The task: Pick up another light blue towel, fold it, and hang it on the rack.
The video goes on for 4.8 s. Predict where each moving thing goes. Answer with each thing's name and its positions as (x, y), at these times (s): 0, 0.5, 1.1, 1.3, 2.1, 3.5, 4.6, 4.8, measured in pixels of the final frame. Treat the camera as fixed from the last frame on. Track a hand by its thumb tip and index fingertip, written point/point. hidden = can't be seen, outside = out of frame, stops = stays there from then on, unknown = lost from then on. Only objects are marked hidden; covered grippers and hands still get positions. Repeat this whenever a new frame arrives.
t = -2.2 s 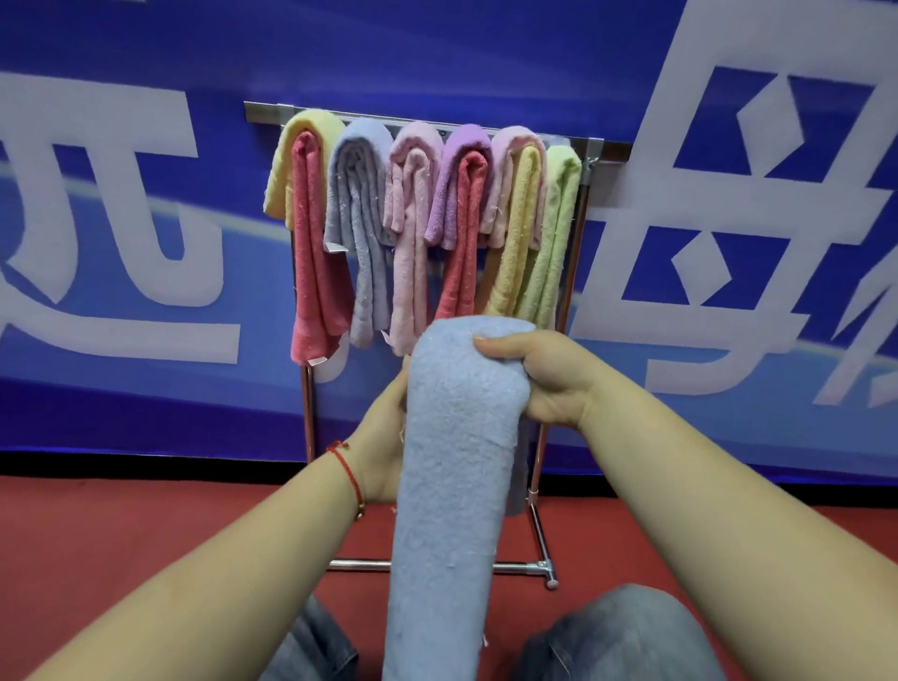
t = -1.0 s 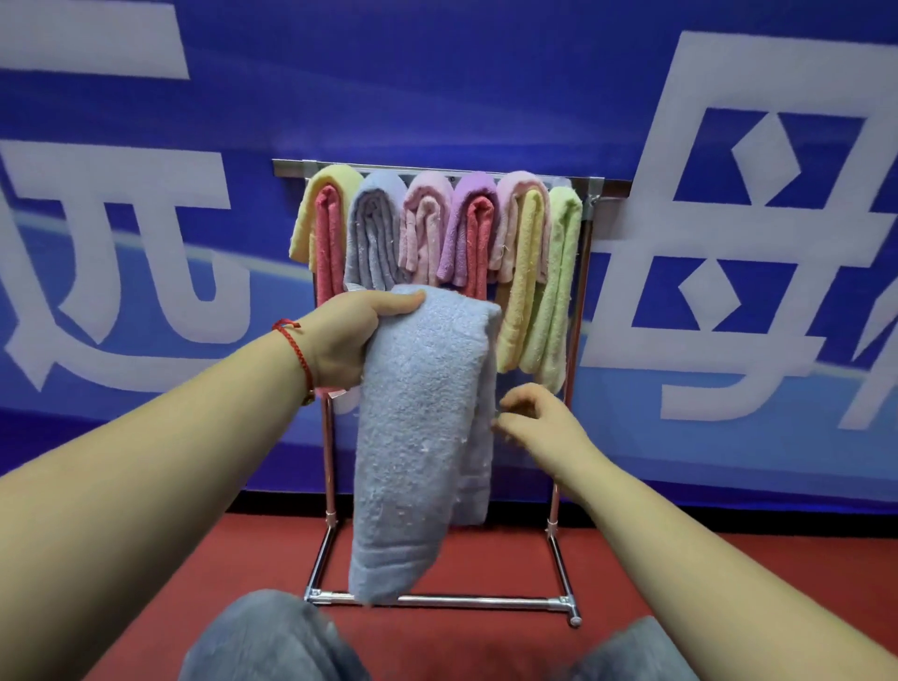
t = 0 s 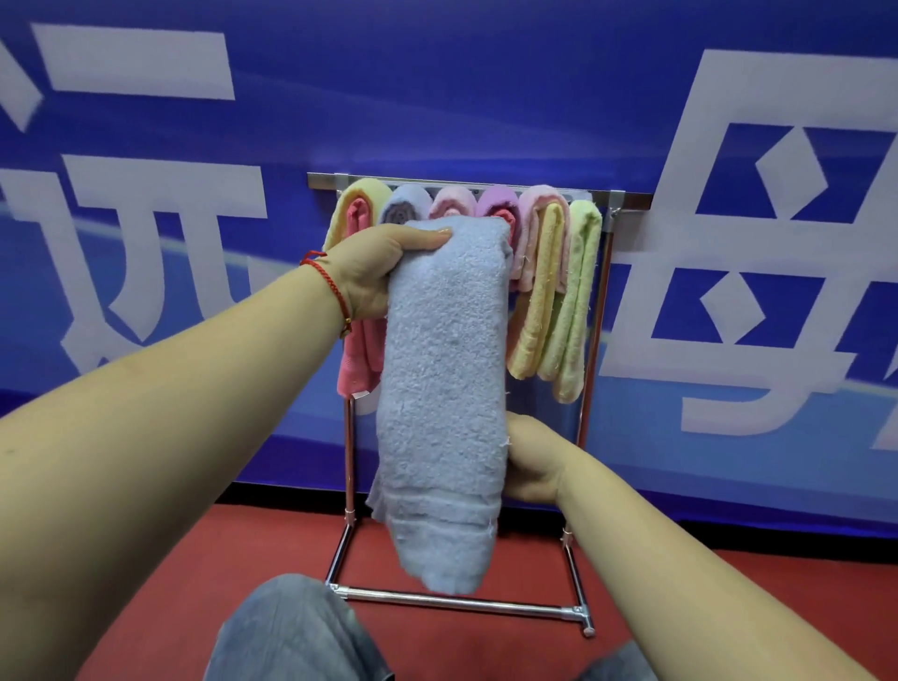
light blue towel: (443, 386) (449, 389) (429, 416) (440, 432) (440, 378) (530, 343) (560, 294) (562, 268)
left hand: (451, 241)/(469, 250) (449, 244)/(461, 247) (424, 254)/(432, 262) (412, 283)/(419, 291) (430, 221)/(443, 224) (433, 324)/(517, 344) (561, 205)/(583, 190) (535, 180)/(551, 163)
right hand: (449, 423)/(430, 428) (479, 445)/(457, 429) (446, 436)/(424, 420) (463, 438)/(436, 425) (443, 464)/(421, 444) (523, 329)/(552, 299) (514, 323)/(569, 299) (565, 311)/(560, 291)

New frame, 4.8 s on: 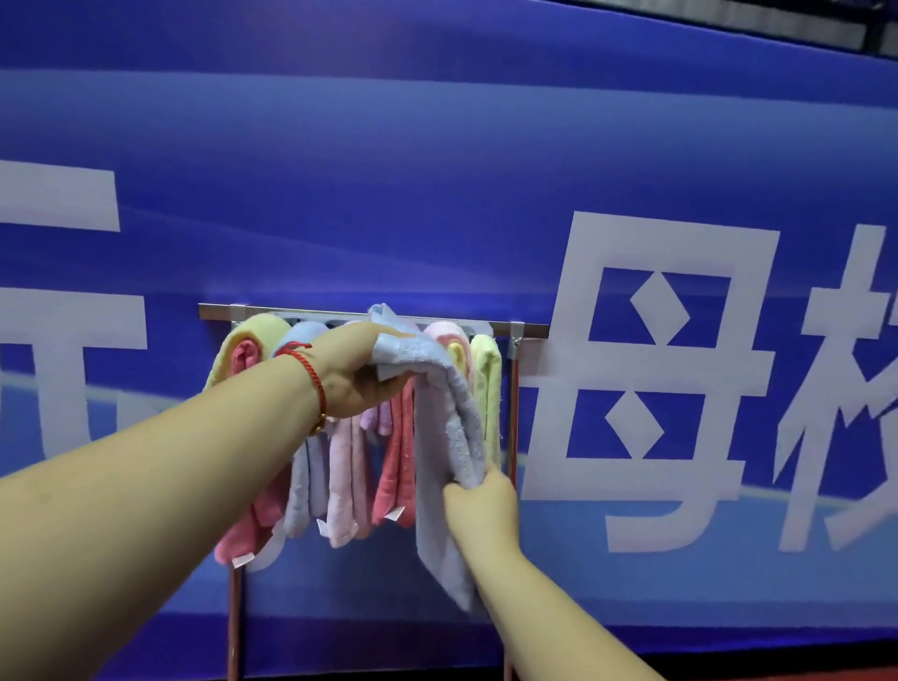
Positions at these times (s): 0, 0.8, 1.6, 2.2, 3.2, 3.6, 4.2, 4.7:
light blue towel: (446, 442) (521, 412) (499, 309) (495, 342) (495, 342) (490, 343) stops
left hand: (410, 355)/(423, 344) (507, 360)/(500, 347) (466, 297)/(471, 293) (471, 326)/(471, 325) (461, 354)/(461, 354) unknown
right hand: (456, 483)/(450, 459) (508, 350)/(505, 346) (522, 312)/(521, 300) (518, 378)/(513, 365) (477, 356)/(495, 330) unknown

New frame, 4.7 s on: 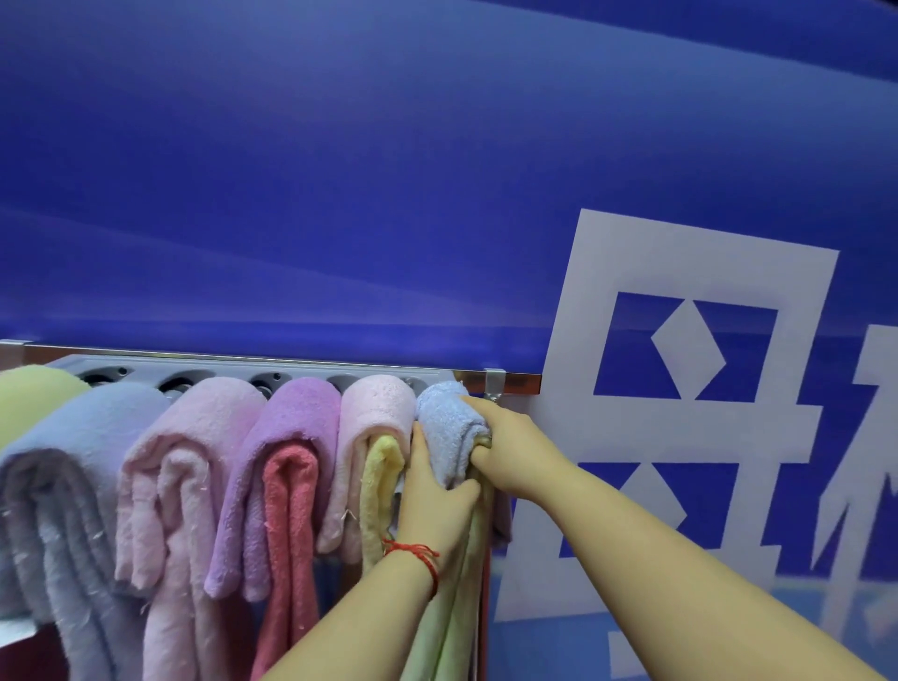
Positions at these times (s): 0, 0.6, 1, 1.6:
left hand: (477, 472)/(434, 415) (471, 489)/(466, 459) (469, 506)/(467, 496) (450, 593)/(461, 576)
right hand: (469, 435)/(445, 398) (455, 483)/(450, 461) (441, 495)/(442, 488) (422, 569)/(435, 543)

